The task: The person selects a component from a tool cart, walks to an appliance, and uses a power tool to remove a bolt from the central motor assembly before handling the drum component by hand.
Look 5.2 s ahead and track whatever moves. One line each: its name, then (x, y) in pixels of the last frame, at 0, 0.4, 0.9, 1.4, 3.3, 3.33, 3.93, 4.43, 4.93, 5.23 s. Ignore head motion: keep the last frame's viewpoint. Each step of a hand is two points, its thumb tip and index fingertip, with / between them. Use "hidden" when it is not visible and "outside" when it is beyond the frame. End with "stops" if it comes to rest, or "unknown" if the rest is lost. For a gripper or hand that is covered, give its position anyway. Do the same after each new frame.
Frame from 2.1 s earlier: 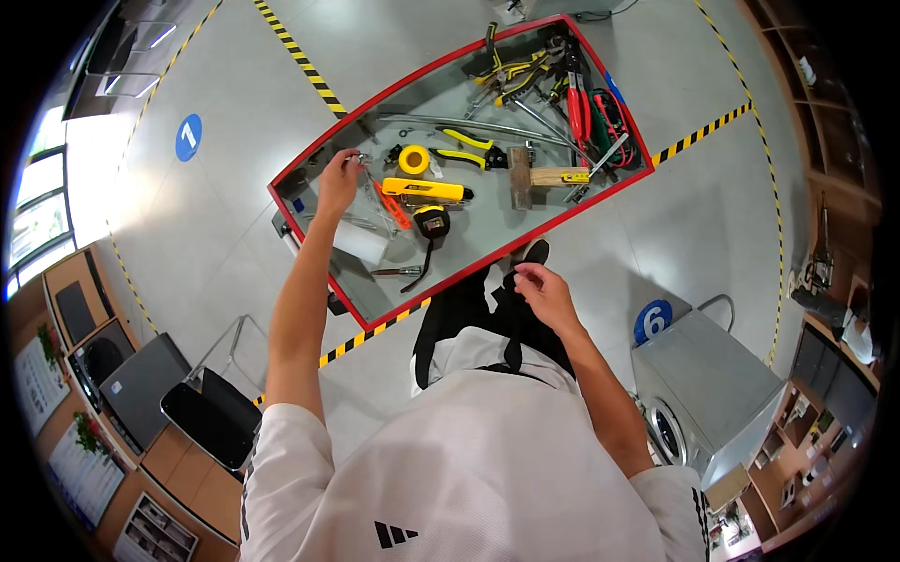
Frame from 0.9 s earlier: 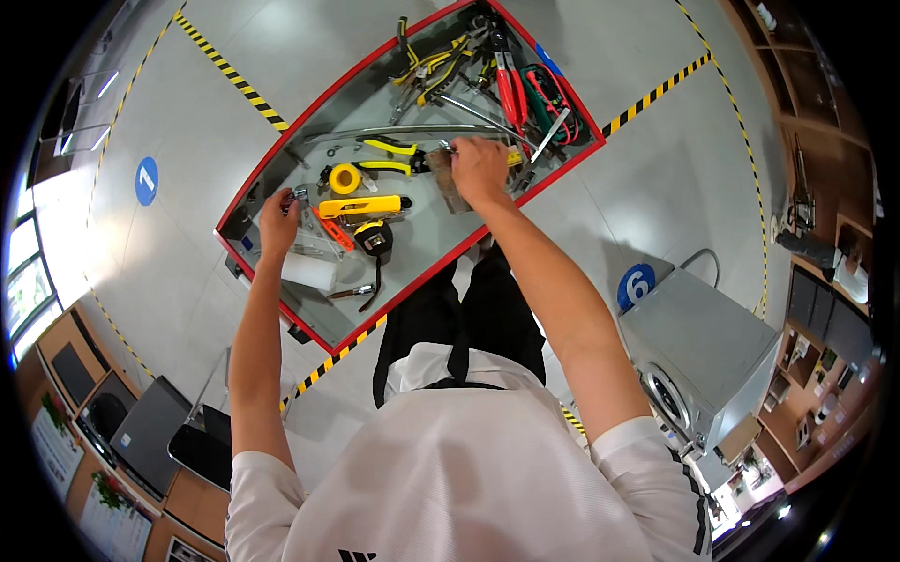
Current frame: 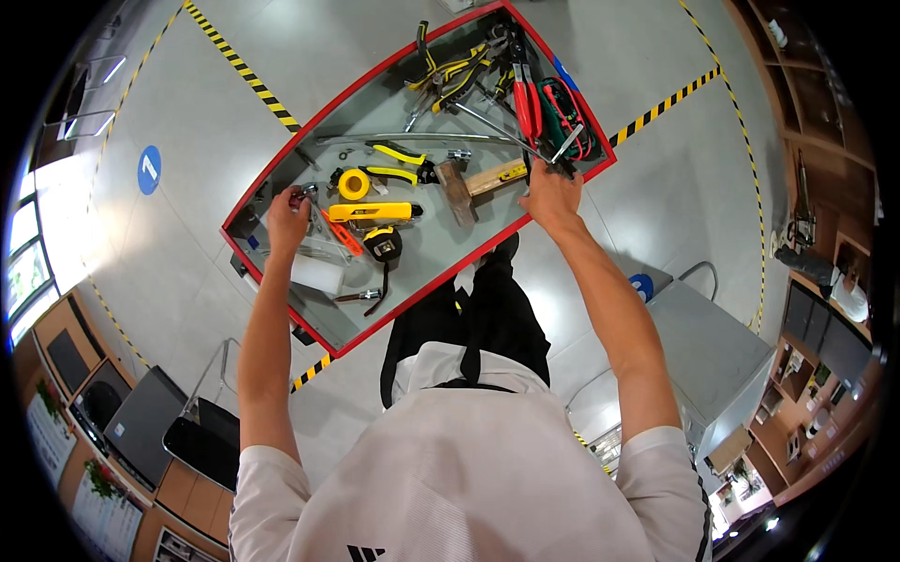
chrome socket: hidden (514, 198) (509, 227) (499, 252) (480, 306) (480, 306) (482, 305) (537, 331) (541, 353) (521, 342)
left hand: (305, 200)/(298, 188) (307, 200)/(298, 188) (305, 200)/(296, 187) (364, 213)/(357, 190) (464, 328)/(443, 258) (464, 328)/(442, 258) (476, 319)/(476, 291) (534, 342)/(536, 314) (553, 366)/(542, 346) (530, 356)/(528, 330)
right hand: (528, 201)/(543, 170) (528, 187)/(523, 173) (532, 234)/(513, 194) (520, 254)/(498, 215) (497, 324)/(494, 310) (498, 324)/(494, 312) (496, 318)/(498, 293) (569, 340)/(561, 331) (610, 356)/(598, 350) (598, 356)/(585, 355)

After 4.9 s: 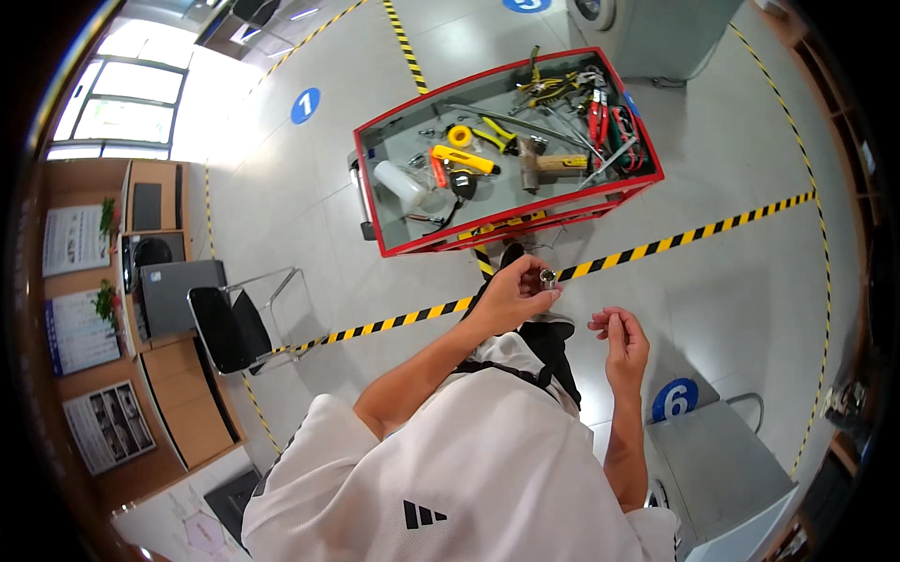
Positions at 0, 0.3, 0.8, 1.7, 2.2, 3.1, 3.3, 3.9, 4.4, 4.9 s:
chrome socket: (547, 278) (532, 264) (564, 408) (577, 541) outside outside outside hidden hidden hidden
left hand: (554, 296)/(549, 275) (536, 277)/(543, 259) (543, 226)/(548, 239) (585, 548)/(578, 543) outside outside outside outside outside outside
right hand: (615, 318)/(605, 311) (602, 309)/(589, 308) (582, 354)/(571, 349) outside/(522, 561) outside outside outside outside outside outside

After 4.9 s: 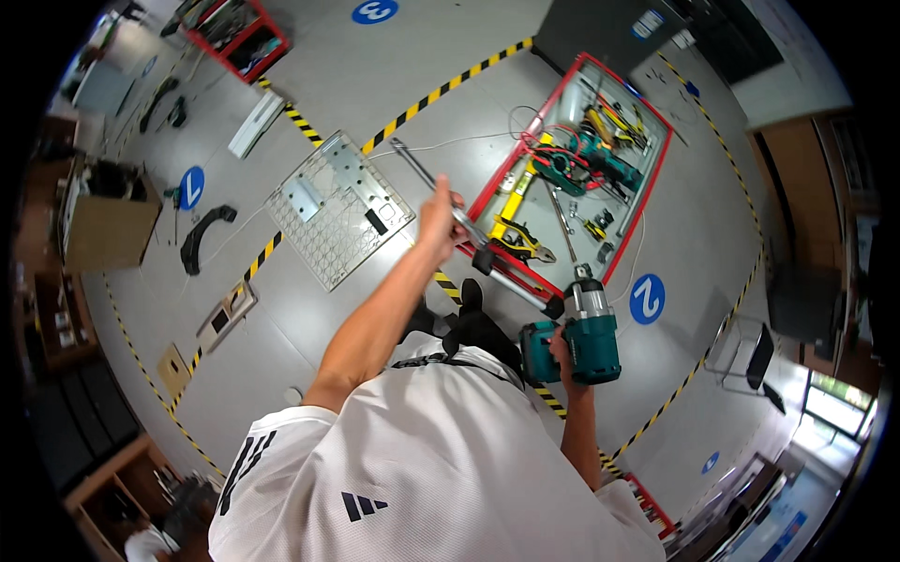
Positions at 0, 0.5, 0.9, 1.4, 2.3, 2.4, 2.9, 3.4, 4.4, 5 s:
chrome socket: hidden hidden hidden hidden (173, 400) (164, 413) (144, 421) (113, 403) (91, 419) (63, 371)
teal cordless impact wrench: (582, 337) (596, 396) (598, 387) (585, 348) (244, 351) (222, 367) (175, 369) (121, 378) (100, 398) (71, 356)
long chrome extension bar: (439, 191) (548, 227) (535, 220) (555, 209) hidden hidden hidden hidden hidden hidden
left hand: (441, 174)/(457, 201) (559, 223)/(557, 241) (550, 224)/(548, 237) (535, 240)/(535, 240) (166, 410)/(166, 391) (159, 424)/(158, 407) (140, 427)/(140, 415) (109, 406)/(114, 400) (88, 419)/(89, 419) (61, 373)/(62, 371)
right hand: (551, 339)/(554, 337) (571, 394)/(575, 390) (577, 387)/(581, 385) (561, 362)/(567, 357) (266, 375)/(253, 365) (243, 389)/(234, 380) (197, 387)/(190, 382) (136, 391)/(134, 387) (109, 404)/(108, 402) (76, 364)/(79, 360)

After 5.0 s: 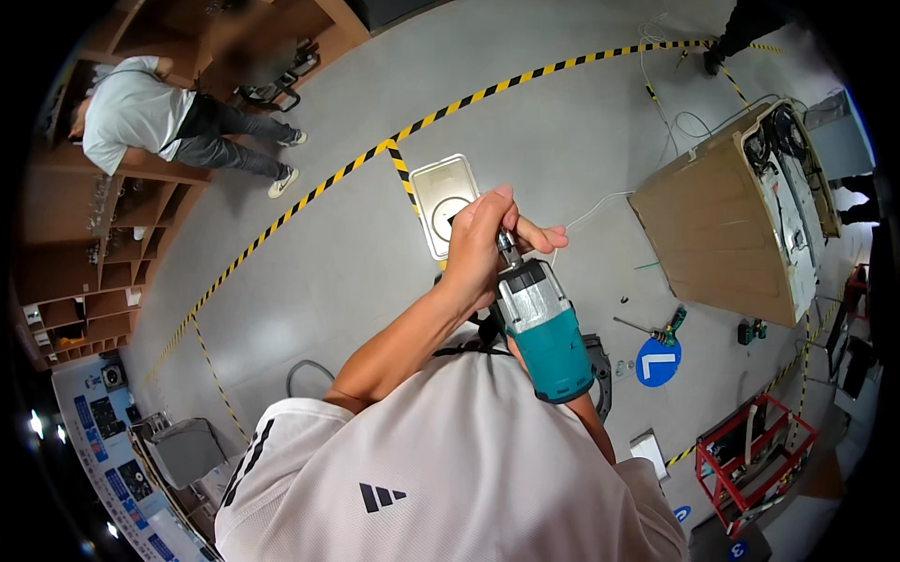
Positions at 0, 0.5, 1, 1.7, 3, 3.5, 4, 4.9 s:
chrome socket: (505, 243) (582, 61) outside outside outside outside stops
teal cordless impact wrench: (541, 330) (614, 164) (587, 41) outside outside outside outside outside
left hand: (501, 189)/(507, 229) (584, 37)/(580, 50) outside outside outside outside outside outside
right hand: (507, 324)/(517, 324) (574, 163)/(584, 156) (561, 39)/(565, 34) outside outside outside stops

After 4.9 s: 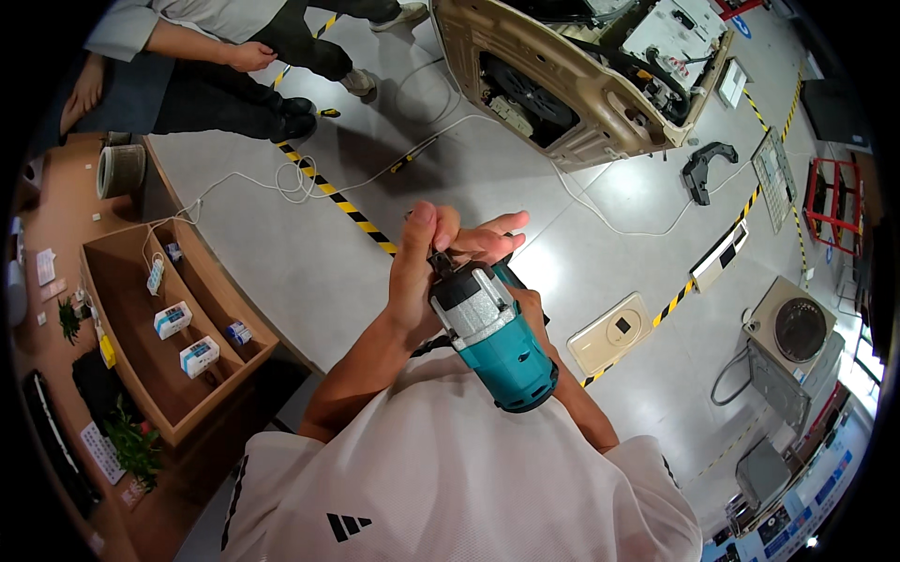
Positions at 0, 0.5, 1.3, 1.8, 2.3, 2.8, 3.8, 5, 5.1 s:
chrome socket: (439, 259) (436, 207) (358, 122) (406, 120) (454, 171) (539, 201) (505, 152) (531, 104) (532, 105)
teal cordless impact wrench: (491, 334) (493, 311) (387, 251) (421, 252) (445, 241) (519, 270) (473, 192) (506, 133) (506, 134)
left hand: (419, 197)/(440, 249) (431, 171)/(449, 200) (370, 87)/(366, 116) (411, 87)/(425, 122) (448, 128)/(492, 173) (506, 176)/(525, 219) (458, 137)/(472, 166) (526, 98)/(532, 108) (526, 98)/(532, 107)
right hand: (476, 317)/(482, 305) (487, 298)/(488, 283) (371, 232)/(386, 226) (388, 242)/(397, 241) (429, 234)/(437, 229) (473, 256)/(491, 242) (436, 177)/(454, 171) (495, 130)/(498, 128) (495, 129)/(498, 128)

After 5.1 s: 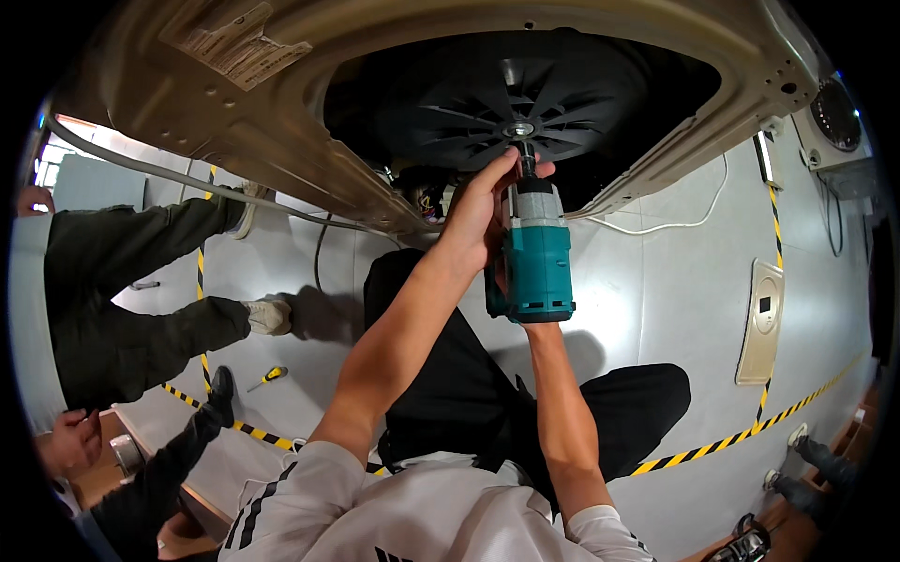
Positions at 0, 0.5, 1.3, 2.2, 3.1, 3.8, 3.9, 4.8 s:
chrome socket: (526, 153) (515, 146) (549, 198) (560, 223) (527, 146) stops
teal cordless impact wrench: (534, 253) (522, 238) (566, 302) (575, 329) (544, 238) (538, 233) (541, 232) (554, 229)
left hand: (513, 147)/(535, 158) (506, 139)/(529, 145) (509, 205)/(554, 225) (527, 242)/(567, 266) (512, 146)/(544, 154) (515, 135)/(542, 149) (514, 135)/(541, 149) (527, 292)/(520, 200)
right hand: (500, 258)/(504, 249) (486, 247)/(500, 223) (512, 300)/(528, 274) (526, 320)/(543, 301) (500, 256)/(512, 221) (506, 240)/(508, 234) (504, 241)/(508, 232) (508, 254)/(516, 226)

